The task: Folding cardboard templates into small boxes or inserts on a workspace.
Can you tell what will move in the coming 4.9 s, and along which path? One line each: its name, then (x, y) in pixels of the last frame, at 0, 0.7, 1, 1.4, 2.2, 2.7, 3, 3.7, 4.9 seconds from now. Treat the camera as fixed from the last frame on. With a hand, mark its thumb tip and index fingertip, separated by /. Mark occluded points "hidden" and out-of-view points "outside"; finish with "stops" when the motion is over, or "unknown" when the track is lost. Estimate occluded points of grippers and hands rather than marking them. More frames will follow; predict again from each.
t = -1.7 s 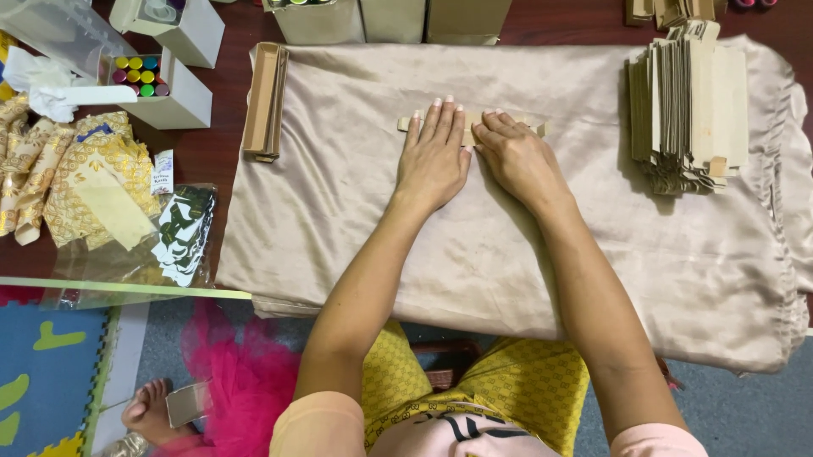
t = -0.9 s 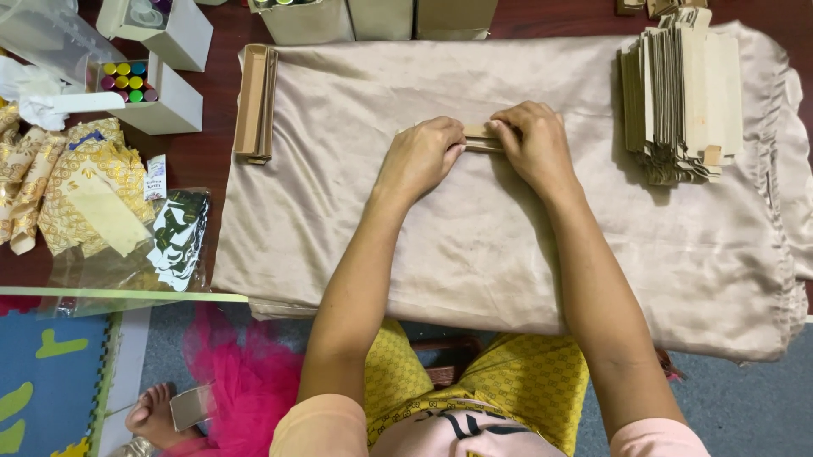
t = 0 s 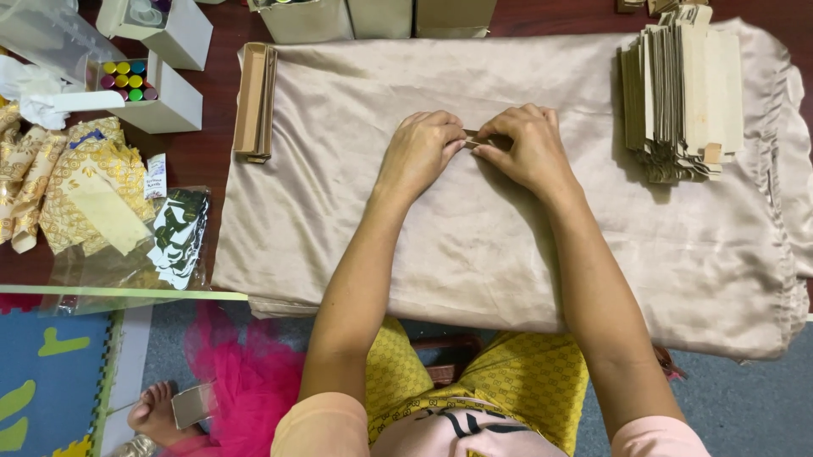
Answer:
brown cardboard box template: (471, 138) (468, 149) (470, 161) (471, 170) (477, 181) (476, 188) (476, 190) (484, 197) (489, 194)
left hand: (459, 146)/(462, 143) (466, 165)/(472, 129) (477, 168)/(476, 129) (473, 153)/(476, 136) (475, 166)/(474, 120) (473, 170)/(474, 132) (477, 170)/(466, 130) (470, 162)/(474, 139) (462, 151)/(473, 135)
right hand: (477, 153)/(480, 140) (484, 146)/(480, 131) (490, 126)/(493, 116) (488, 132)/(498, 113) (484, 142)/(483, 124) (488, 140)/(490, 114) (490, 139)/(484, 128) (486, 145)/(483, 136) (477, 146)/(479, 120)

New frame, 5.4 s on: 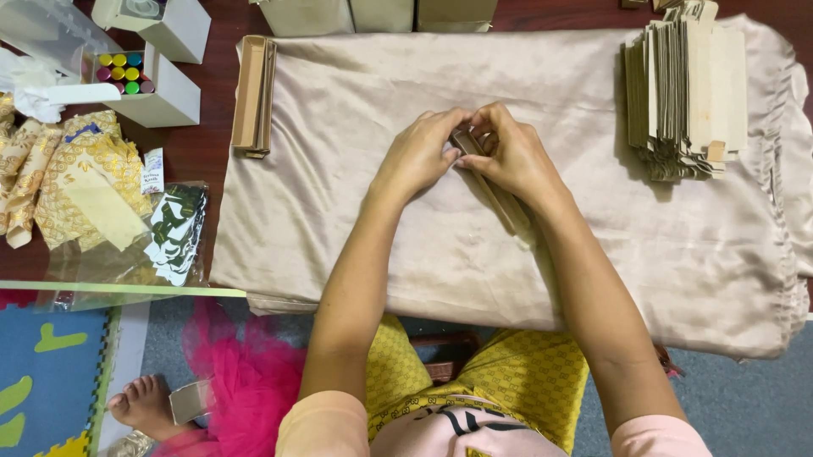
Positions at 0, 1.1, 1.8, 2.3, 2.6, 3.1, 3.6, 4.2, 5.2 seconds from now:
brown cardboard box template: (489, 185) (476, 136) (471, 167) (470, 174) (470, 177) (471, 179) (471, 182) (475, 187) (467, 179)
left hand: (456, 156)/(473, 122) (469, 146)/(471, 141) (472, 147)/(473, 132) (472, 151)/(474, 121) (469, 154)/(473, 124) (466, 156)/(469, 118) (468, 160)/(472, 126) (475, 162)/(479, 129) (471, 255)/(509, 195)
right hand: (461, 166)/(474, 125) (484, 142)/(486, 133) (484, 137)/(492, 114) (481, 140)/(481, 121) (485, 139)/(491, 109) (484, 139)/(484, 121) (481, 135)/(479, 121) (482, 134)/(479, 125) (476, 131)/(475, 120)

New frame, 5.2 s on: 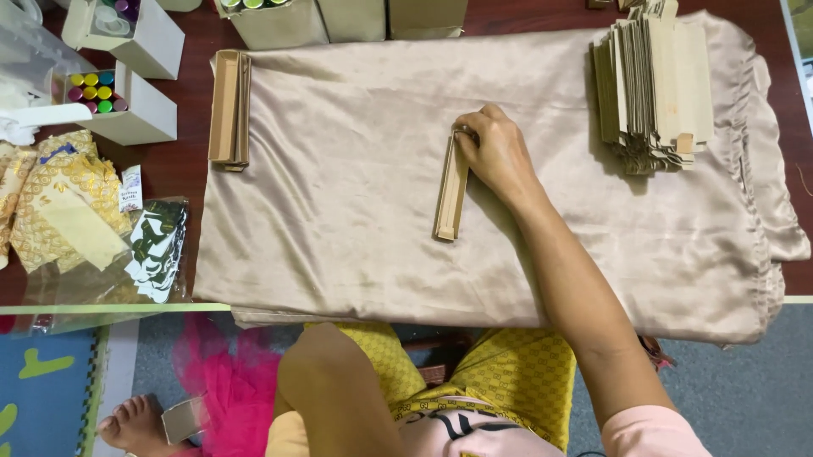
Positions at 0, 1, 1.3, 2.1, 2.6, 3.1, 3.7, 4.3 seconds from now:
brown cardboard box template: (452, 185) (465, 195) (482, 157) (453, 137) stops
left hand: (450, 268)/(485, 206) (443, 109)/(473, 89) (431, 158)/(447, 133) (437, 151)/(436, 146) (433, 148)/(433, 141) (438, 145)/(441, 139) stops
right hand: (459, 137)/(458, 126) (445, 163)/(464, 162) (455, 165)/(457, 147) (470, 149)/(470, 136) (480, 144)/(483, 129) (480, 148)/(483, 134) (492, 146)/(484, 139) (486, 150)/(484, 128)

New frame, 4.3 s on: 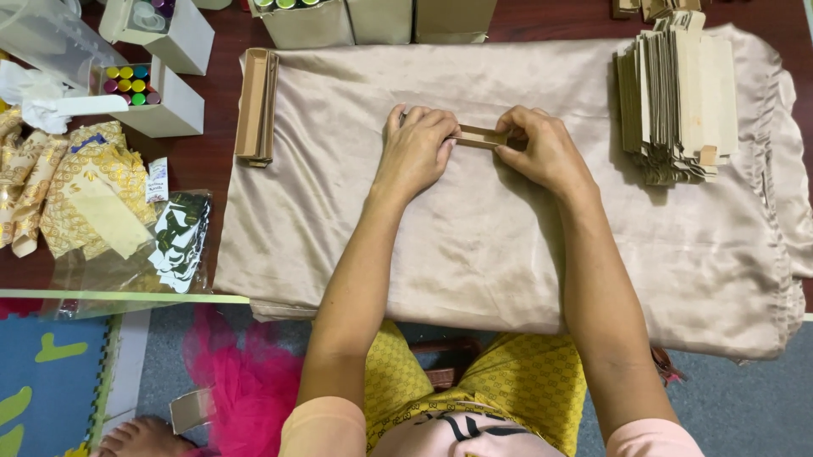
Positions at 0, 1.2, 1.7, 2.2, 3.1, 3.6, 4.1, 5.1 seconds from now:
brown cardboard box template: (467, 136) (467, 132) (469, 128) (413, 107) (252, 102) stops
brown cardboard box template: (715, 95) (715, 95) (715, 95) (715, 95) (715, 95) (715, 95) (720, 80) (489, 115)
left hand: (452, 145)/(455, 142) (434, 153)/(434, 124) (430, 141)/(429, 140) (382, 142)/(384, 140) (256, 138)/(239, 132) (383, 139)/(375, 109) (593, 139)/(630, 111) (475, 144)/(477, 129)
right hand: (499, 152)/(498, 131) (513, 141)/(513, 133) (513, 132)/(513, 126) (504, 124)/(513, 99) (504, 122)/(508, 107) (545, 110)/(549, 100) (667, 100)/(694, 92) (491, 140)/(493, 134)

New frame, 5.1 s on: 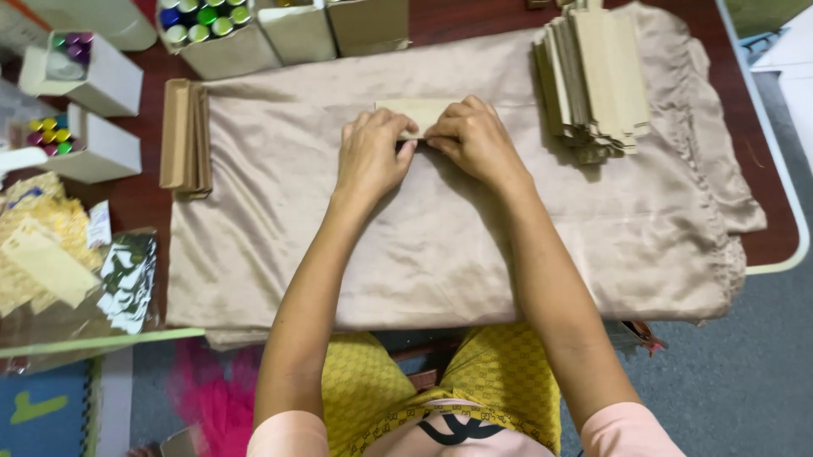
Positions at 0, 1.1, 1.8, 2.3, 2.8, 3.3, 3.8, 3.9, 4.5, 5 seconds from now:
brown cardboard box template: (422, 119) (418, 136) (414, 136) (418, 136) (414, 144) (417, 142) (415, 139) (415, 138) (418, 141) (420, 143)
left hand: (414, 149)/(414, 134) (388, 155)/(384, 154) (397, 155)/(400, 147) (378, 153)/(382, 111) (393, 147)/(401, 144) (420, 168)/(413, 136) (410, 163)/(413, 130) (405, 160)/(414, 133) (404, 157)/(410, 150) (406, 154)/(408, 149)
right hand: (429, 143)/(430, 137) (457, 143)/(468, 141) (433, 144)/(430, 140) (461, 137)/(452, 94) (435, 137)/(426, 144) (443, 138)/(440, 131) (426, 157)/(423, 140) (426, 152)/(424, 144) (437, 132)/(434, 127) (436, 144)/(437, 136)

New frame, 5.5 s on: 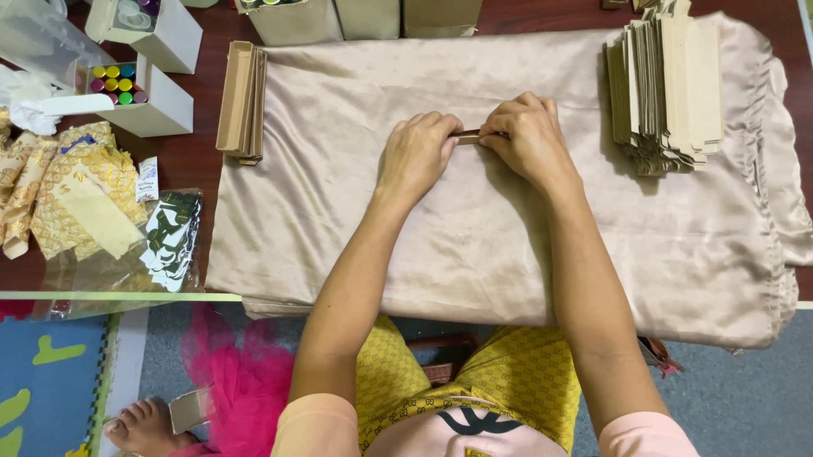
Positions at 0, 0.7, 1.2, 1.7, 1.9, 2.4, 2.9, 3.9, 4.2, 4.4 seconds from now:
brown cardboard box template: (469, 135) (465, 168) (466, 172) (466, 178) (465, 179) (466, 184) (466, 189) (479, 179) (482, 153) (468, 133)
left hand: (454, 144)/(457, 134) (471, 163)/(468, 127) (461, 147)/(454, 108) (463, 152)/(464, 118) (463, 154)/(464, 117) (463, 158)/(463, 120) (466, 163)/(468, 125) (441, 144)/(446, 123) (450, 156)/(460, 114) (443, 154)/(448, 122)
right hand: (485, 143)/(487, 139) (474, 133)/(481, 122) (473, 133)/(479, 110) (476, 131)/(479, 111) (475, 130)/(472, 109) (482, 126)/(474, 119) (469, 132)/(471, 129) (456, 161)/(463, 110) (464, 158)/(456, 125) (473, 146)/(470, 141)

